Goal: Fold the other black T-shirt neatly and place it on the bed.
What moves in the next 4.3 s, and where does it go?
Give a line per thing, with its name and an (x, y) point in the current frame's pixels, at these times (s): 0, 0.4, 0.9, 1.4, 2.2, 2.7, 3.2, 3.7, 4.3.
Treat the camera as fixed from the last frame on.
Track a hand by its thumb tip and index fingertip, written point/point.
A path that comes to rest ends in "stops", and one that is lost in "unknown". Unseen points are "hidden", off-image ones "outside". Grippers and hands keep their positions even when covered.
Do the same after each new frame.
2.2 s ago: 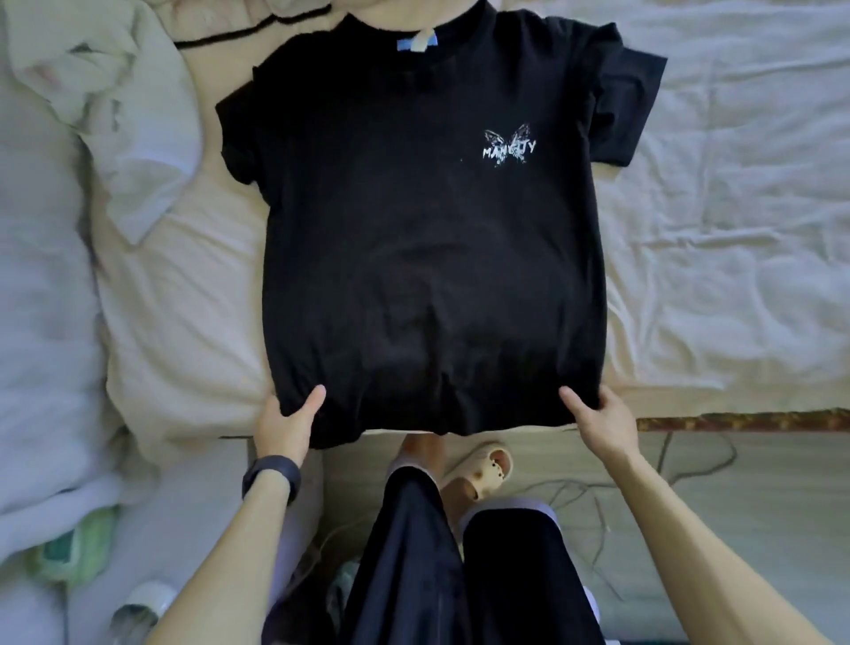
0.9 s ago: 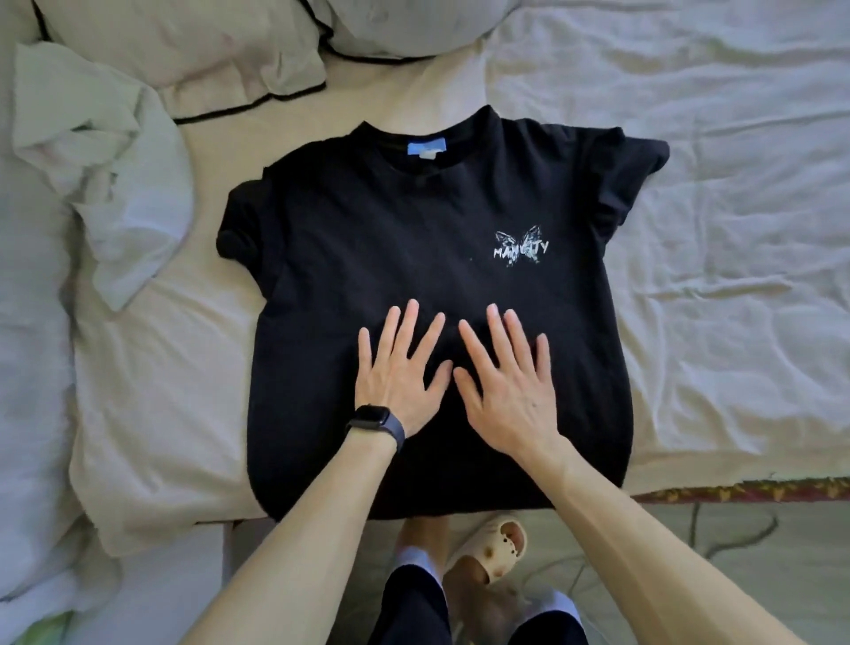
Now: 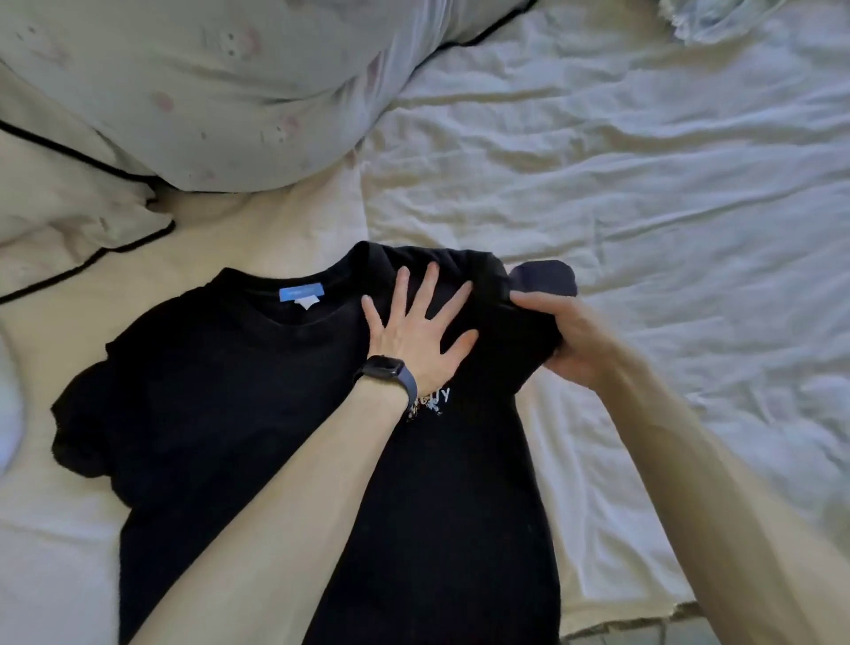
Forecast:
black T-shirt with butterfly print: (339, 465) (378, 459) (416, 456) (421, 464) (342, 476) (344, 467) (348, 459) (330, 466) (330, 466)
left hand: (470, 328)/(464, 279) (526, 310)/(490, 253) (593, 271)/(579, 260) (553, 275)/(567, 263) (452, 277)/(443, 276) (471, 272)/(460, 259) (444, 352)/(422, 303) (464, 432)/(391, 369) (113, 474)/(57, 477)
right hand: (512, 300)/(504, 301) (597, 316)/(613, 329) (614, 356)/(606, 380) (572, 389)/(600, 391) (510, 407)/(503, 411) (505, 403)/(512, 412) (502, 413)/(503, 447) (417, 346)/(440, 290) (183, 428)/(176, 363)

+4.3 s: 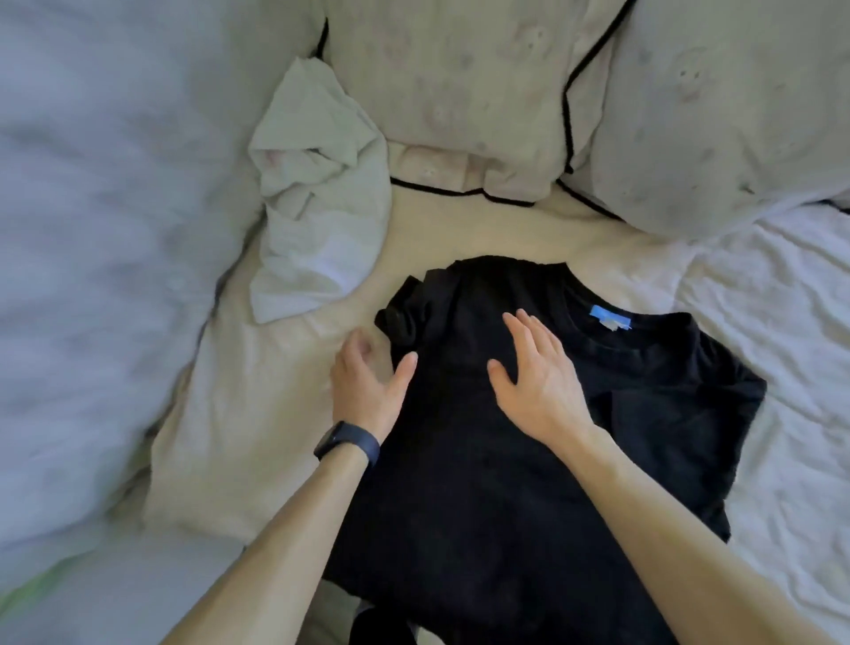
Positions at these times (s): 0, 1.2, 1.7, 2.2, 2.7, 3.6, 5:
black T-shirt with butterfly print: (538, 452) (473, 444) (522, 490) (526, 475) (524, 452) (529, 472) outside
left hand: (412, 357)/(360, 329) (350, 323)/(346, 333) (471, 444)/(490, 429) (404, 387)/(411, 371) (420, 359)/(410, 355) (481, 369)/(497, 326) outside
right hand: (492, 361)/(510, 312) (360, 240)/(365, 241) (608, 388)/(545, 368) (491, 276)/(502, 288) (458, 267)/(477, 261) (466, 458)/(508, 414) outside

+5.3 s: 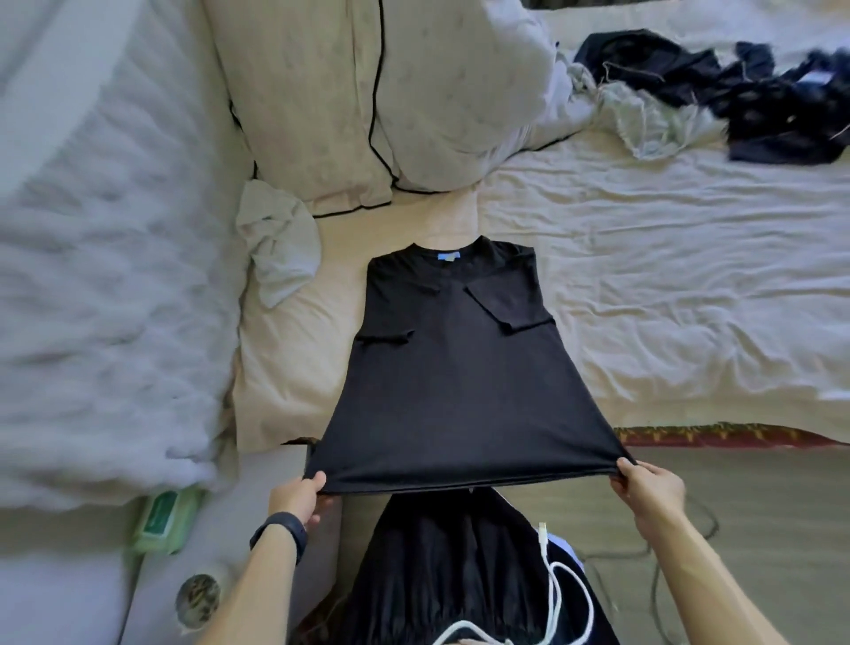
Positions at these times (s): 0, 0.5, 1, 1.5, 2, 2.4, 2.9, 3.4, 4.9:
black T-shirt with butterfly print: (458, 366) (457, 320) (452, 308) (451, 291) (452, 294) (451, 292) (457, 310) (453, 311) (470, 299)
left hand: (319, 476)/(317, 484) (329, 383)/(334, 369) (356, 270)/(358, 275) (355, 253)/(352, 260) (369, 258)/(356, 268) (359, 335)/(357, 354) (352, 357)/(348, 375) (431, 335)/(428, 317) (558, 336)/(556, 339)
right hand: (616, 463)/(618, 465) (607, 370)/(603, 350) (547, 258)/(547, 262) (549, 242)/(549, 244) (536, 250)/(544, 261) (549, 337)/(553, 345) (574, 350)/(581, 353) (462, 323)/(468, 302) (602, 335)/(602, 315)

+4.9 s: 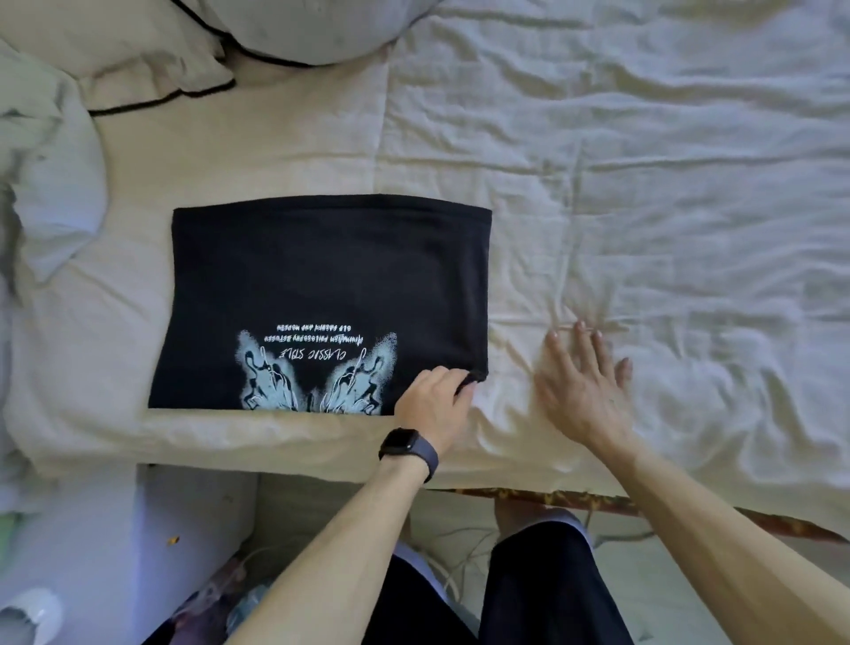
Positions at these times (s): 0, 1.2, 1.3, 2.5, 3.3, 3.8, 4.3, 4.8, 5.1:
black T-shirt with butterfly print: (325, 306) (214, 307) (207, 310) (235, 303) (269, 425) (217, 445) (254, 371) (274, 351) (270, 356)
left hand: (466, 377)/(466, 377) (213, 373)/(209, 372) (176, 373)/(176, 375) (167, 378)/(167, 394) (194, 530)/(182, 522) (141, 536)/(145, 500) (178, 342)/(189, 355) (205, 308)/(209, 323) (212, 350)/(200, 353)
right hand: (544, 374)/(557, 332) (275, 220)/(283, 221) (212, 227)/(224, 229) (276, 354)/(307, 357) (329, 507)/(351, 499) (312, 520)/(301, 485) (318, 320)/(335, 332) (338, 294)/(359, 312) (321, 326)/(357, 332)

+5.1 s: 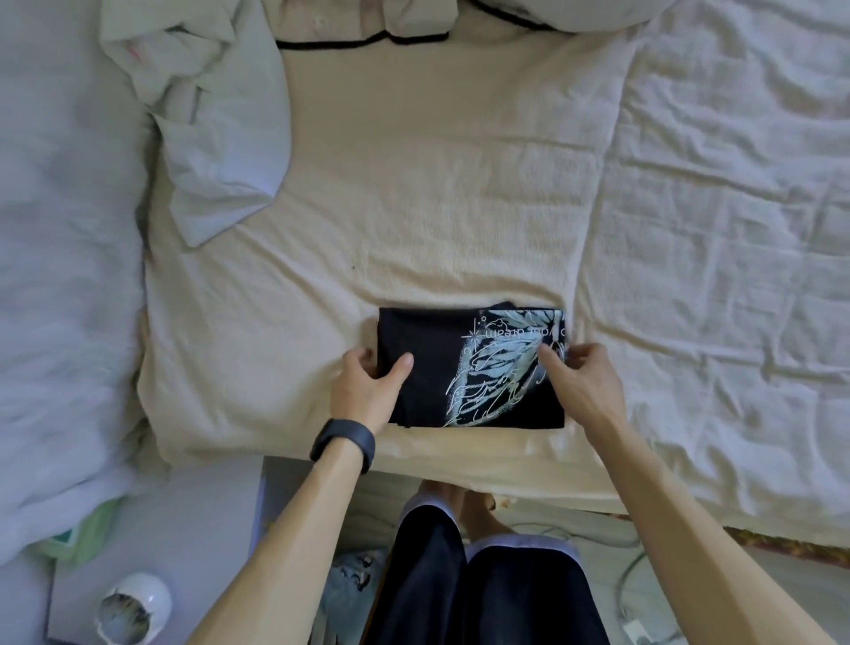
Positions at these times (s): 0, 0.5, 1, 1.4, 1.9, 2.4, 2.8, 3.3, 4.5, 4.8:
black T-shirt with butterfly print: (471, 368) (468, 363) (670, 361) hidden hidden hidden hidden hidden hidden hidden
left hand: (408, 355)/(375, 351) (406, 345)/(399, 337) (573, 281)/(560, 224) unknown
right hand: (539, 344)/(566, 353) (542, 341)/(547, 333) outside unknown

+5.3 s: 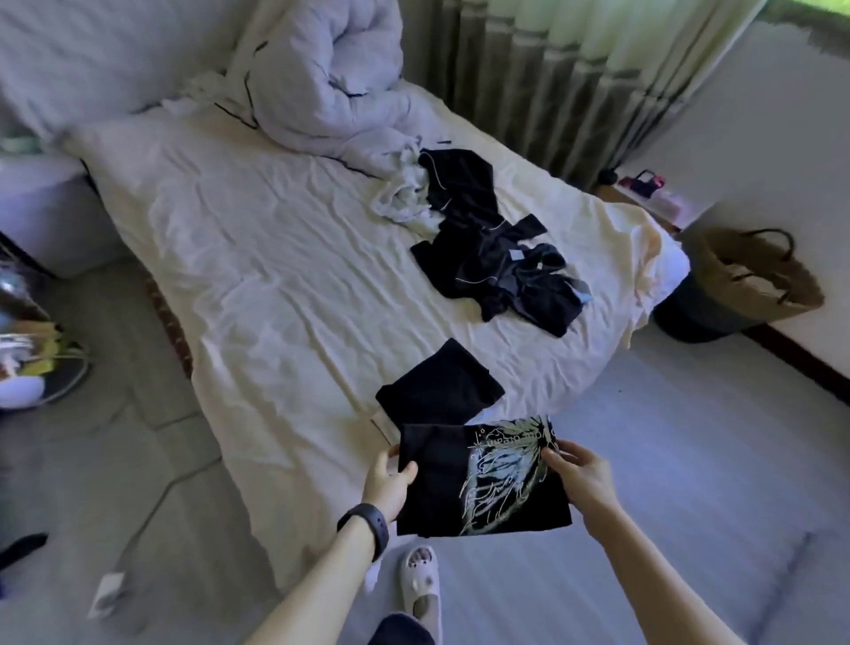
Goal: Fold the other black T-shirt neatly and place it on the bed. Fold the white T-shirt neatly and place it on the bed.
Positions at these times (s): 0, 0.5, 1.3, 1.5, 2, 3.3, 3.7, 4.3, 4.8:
black T-shirt with butterfly print: (481, 477) (457, 382) (438, 379) (439, 381) (438, 381) (439, 396) stops
left hand: (413, 463)/(406, 447) (405, 398)/(394, 396) (397, 402)/(388, 396) (398, 403)/(388, 395) (394, 390)/(370, 393) (437, 393)/(413, 383) (388, 345)/(383, 352) (93, 357)/(89, 319) unknown
right hand: (540, 452)/(542, 448) (486, 343)/(485, 341) (464, 337)/(465, 340) (466, 341)/(467, 345) (465, 346)/(469, 342) (436, 375)/(426, 361) (452, 288)/(440, 290) (319, 291)/(288, 269) outside

